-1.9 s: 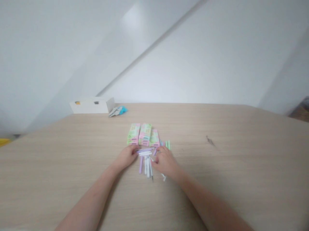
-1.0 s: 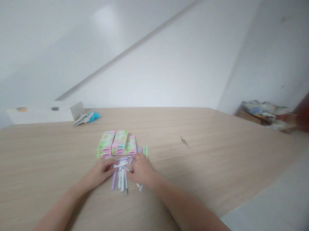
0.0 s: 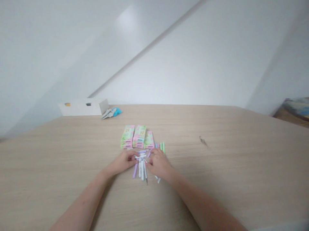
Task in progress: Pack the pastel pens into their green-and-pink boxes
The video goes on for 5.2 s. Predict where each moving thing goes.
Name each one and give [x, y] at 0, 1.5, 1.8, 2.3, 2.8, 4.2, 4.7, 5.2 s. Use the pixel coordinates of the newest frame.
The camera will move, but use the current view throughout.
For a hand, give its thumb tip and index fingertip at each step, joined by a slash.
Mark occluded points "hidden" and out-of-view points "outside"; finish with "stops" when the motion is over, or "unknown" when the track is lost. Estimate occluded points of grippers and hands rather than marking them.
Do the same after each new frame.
white pen: hidden [152, 173] [149, 172] [148, 172] [146, 172] stops
pink pen: hidden hidden hidden hidden hidden [158, 149] [158, 149] [159, 158]
left hand: [138, 161]/[139, 159] [136, 175]/[140, 162] [137, 175]/[141, 160] [143, 169]/[145, 163] [142, 169]/[145, 169] [142, 166]/[144, 165] [141, 166]/[144, 165] [140, 160]/[143, 158]
right hand: [146, 163]/[150, 165] [146, 163]/[151, 166] [147, 163]/[150, 167] [150, 165]/[149, 167] [148, 166]/[148, 166] [150, 164]/[146, 166] [148, 170]/[146, 170] [161, 151]/[157, 151]

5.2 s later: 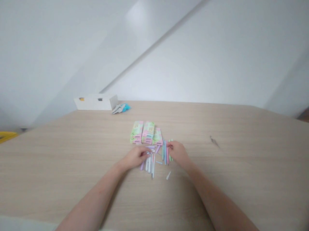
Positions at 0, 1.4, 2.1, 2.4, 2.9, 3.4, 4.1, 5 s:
pink pen: [168, 155] hidden hidden [164, 165] [161, 164] [162, 162] [160, 162] [161, 164]
bunch of pastel blue pens: [165, 152] [163, 158] [162, 157] [159, 157] stops
left hand: [149, 156]/[152, 154] [146, 153]/[150, 151] [144, 151]/[148, 150] stops
right hand: [170, 148]/[165, 147] [163, 153]/[161, 155] [163, 152]/[161, 149] [162, 154]/[160, 153] [163, 156]/[159, 156] [165, 153]/[160, 152] [159, 158]/[154, 152] [158, 162]/[154, 156]

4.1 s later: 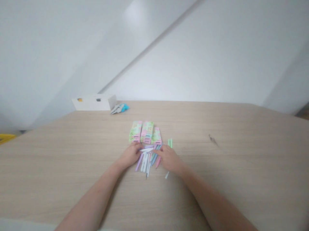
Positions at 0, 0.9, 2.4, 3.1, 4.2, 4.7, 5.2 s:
small white pen cap: [167, 175] [167, 175] [167, 175] [167, 175] [166, 167] [152, 150] [153, 152]
pair of green pens: [170, 143] [170, 143] [164, 158] [162, 162] hidden [161, 166] [161, 166]
left hand: [141, 151]/[145, 151] [141, 151]/[144, 151] [140, 151]/[144, 151] [143, 150]/[148, 149] [165, 168]/[162, 167] [149, 148]/[149, 150] [150, 150]/[150, 151]
right hand: [158, 158]/[153, 151] [157, 161]/[153, 156] [163, 159]/[161, 161] [165, 154]/[162, 154] [165, 153]/[161, 154] [159, 150]/[155, 150] [156, 153]/[153, 156]

